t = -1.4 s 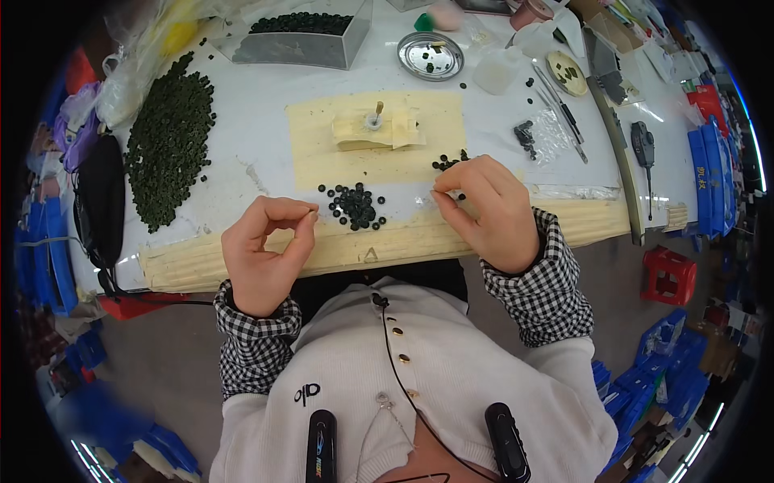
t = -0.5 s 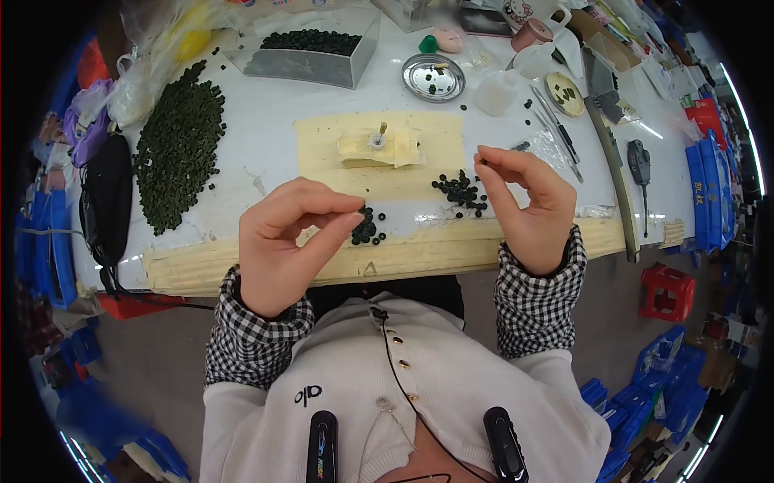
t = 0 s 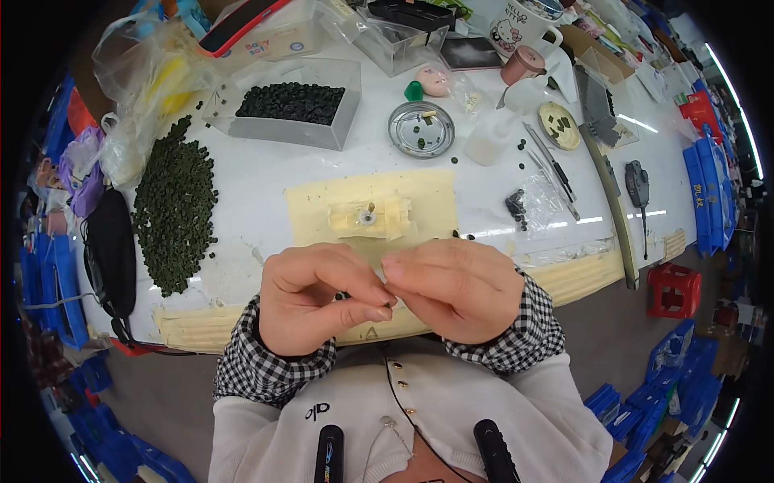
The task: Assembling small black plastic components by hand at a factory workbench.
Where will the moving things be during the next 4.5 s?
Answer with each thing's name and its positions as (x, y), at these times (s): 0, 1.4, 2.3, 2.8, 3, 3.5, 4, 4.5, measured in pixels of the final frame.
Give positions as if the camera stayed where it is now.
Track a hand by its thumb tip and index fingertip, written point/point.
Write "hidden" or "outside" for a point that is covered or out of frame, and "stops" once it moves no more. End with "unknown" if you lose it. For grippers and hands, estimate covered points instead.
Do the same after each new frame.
small black plastic ring: hidden (368, 284) (373, 277) (376, 274) (375, 276) (360, 270) stops
left hand: (378, 315)/(375, 300) (350, 286)/(364, 268) (351, 284)/(371, 268) (354, 282)/(369, 269) (355, 281)/(372, 270) (344, 273)/(359, 260) (340, 284)/(356, 276) (338, 281)/(358, 268)
right hand: (400, 283)/(393, 264) (387, 288)/(382, 273) (382, 281)/(387, 270) (389, 277)/(387, 268) (389, 280)/(389, 274) (376, 294)/(365, 276) (377, 300)/(359, 282) (382, 295)/(364, 276)

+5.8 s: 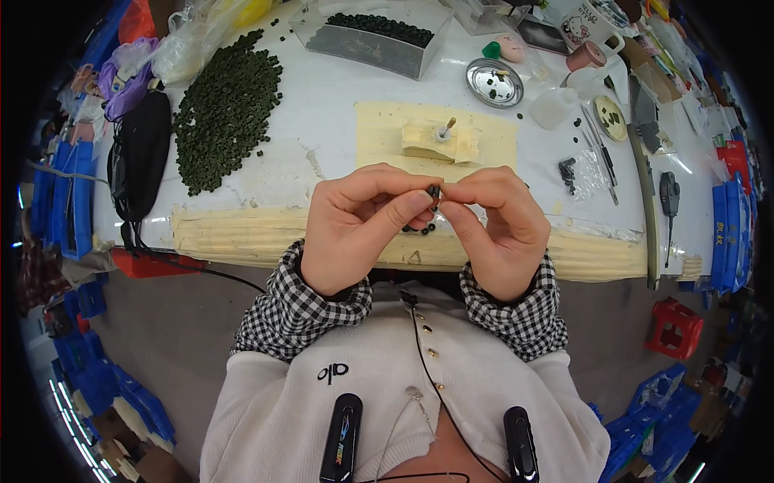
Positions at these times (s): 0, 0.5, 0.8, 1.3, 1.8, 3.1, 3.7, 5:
small black plastic ring: (433, 192) (438, 195) (436, 194) (437, 196) (440, 194) (414, 178) (417, 178) (412, 192)
left hand: (417, 198)/(434, 184) (427, 208)/(434, 182) (423, 206)/(431, 184) (422, 208)/(430, 185) (422, 210)/(432, 185) (399, 191)/(406, 172) (403, 195)/(412, 172) (408, 197)/(402, 179)
right hand: (446, 207)/(448, 187) (451, 205)/(450, 183) (455, 204)/(453, 181) (451, 206)/(453, 183) (448, 210)/(450, 185) (427, 211)/(418, 176) (430, 213)/(422, 177) (449, 205)/(450, 173)

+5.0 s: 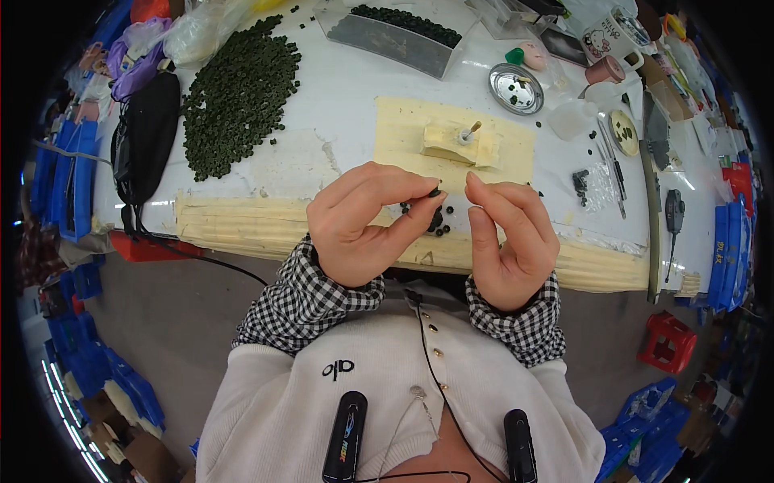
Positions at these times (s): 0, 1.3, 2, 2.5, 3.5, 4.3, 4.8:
small black plastic ring: (434, 193) (444, 205) (442, 189) (434, 208) hidden (430, 141) (435, 150)
left hand: (429, 198)/(426, 179) (431, 217)/(438, 196) (423, 201)/(437, 182) (420, 204)/(438, 205) unknown
right hand: (469, 208)/(474, 177) (457, 216)/(454, 193) (474, 198)/(479, 177) (477, 195)/(482, 176) unknown

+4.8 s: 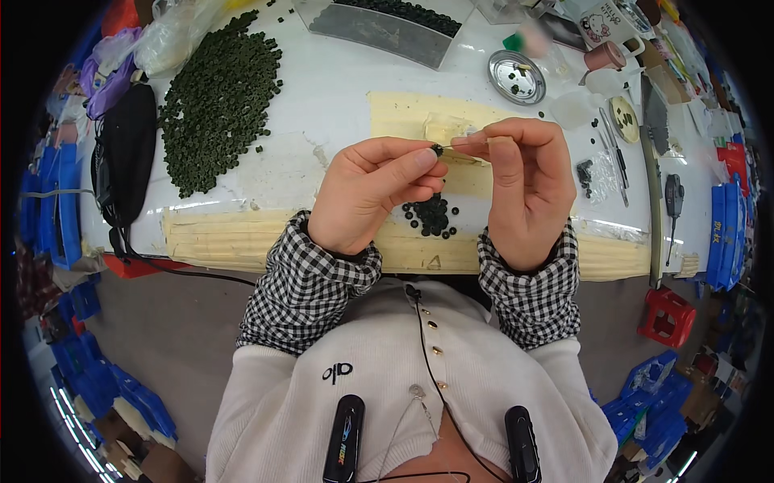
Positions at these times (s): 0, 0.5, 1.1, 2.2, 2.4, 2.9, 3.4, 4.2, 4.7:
small black plastic ring: (437, 150) (436, 150) (435, 150) (445, 160) (438, 151) (374, 139) stops
right hand: (493, 140)/(489, 132) (491, 140)/(486, 132) (493, 138)/(485, 131) (465, 165)/(469, 150) (473, 162)/(478, 147) (548, 175)/(552, 167) (526, 182)/(530, 179) (511, 191)/(517, 182) (463, 222)/(469, 202)

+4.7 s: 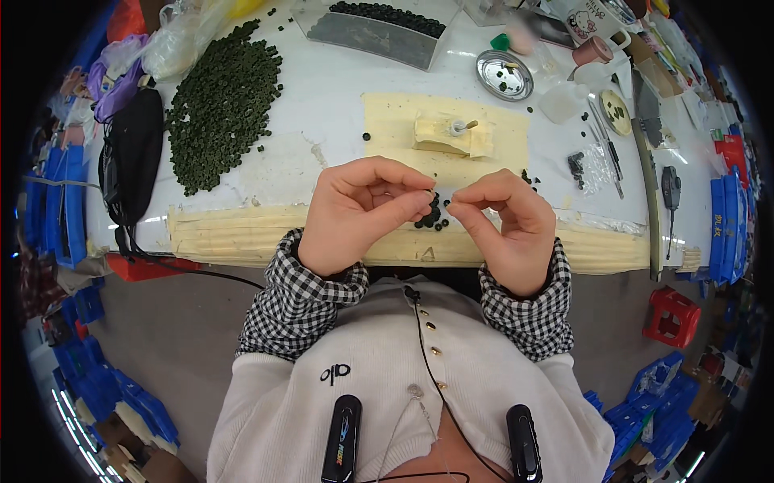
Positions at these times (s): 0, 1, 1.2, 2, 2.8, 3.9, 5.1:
small black plastic ring: hidden (422, 181) (421, 184) (440, 196) (441, 196) (433, 187) (438, 186)
small black plastic insert: (447, 203) (467, 192) (464, 192) (445, 194) (447, 197) (436, 187) (440, 186)
left hand: (419, 199)/(425, 182) (415, 189)/(427, 164) (413, 188)/(423, 163) (425, 201)/(439, 180) (428, 205)/(436, 180) (416, 200)/(423, 176) (418, 201)/(423, 180)
right hand: (455, 211)/(460, 192) (469, 199)/(458, 176) (469, 202)/(458, 179) (449, 206)/(451, 183) (447, 210)/(448, 185) (439, 217)/(438, 184) (455, 210)/(439, 182)

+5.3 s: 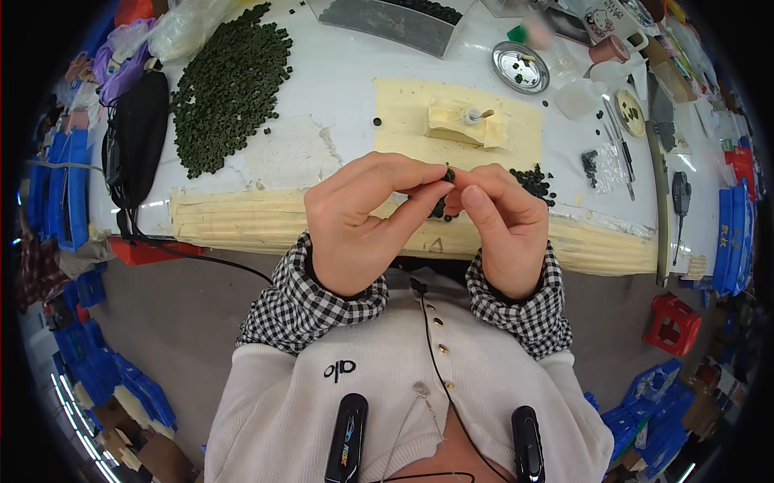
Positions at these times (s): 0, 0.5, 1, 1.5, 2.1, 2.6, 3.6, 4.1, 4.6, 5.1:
small black plastic ring: (449, 175) (458, 180) (456, 182) (452, 180) (454, 186) (456, 188) (437, 206) (445, 201) (444, 197) (446, 207)
small black plastic insert: (451, 175) (455, 178) (459, 181) (454, 180) (457, 186) (458, 188) (452, 197) (449, 202) (448, 196) (448, 207)
left hand: (429, 188)/(432, 168) (435, 196)/(448, 173) (439, 193)/(447, 171) (434, 189)/(448, 170) (437, 192)/(447, 178) (443, 205)/(448, 180) (423, 206)/(433, 190) (431, 213)/(433, 185) (431, 208)/(432, 182) (441, 227)/(439, 202)
right hand: (464, 197)/(448, 177) (459, 192)/(457, 177) (459, 196)/(466, 174) (457, 198)/(464, 172) (464, 196)/(468, 177) (466, 195)/(471, 182) (467, 209)/(478, 195) (459, 213)/(463, 196) (459, 213)/(455, 192) (455, 214)/(454, 198)

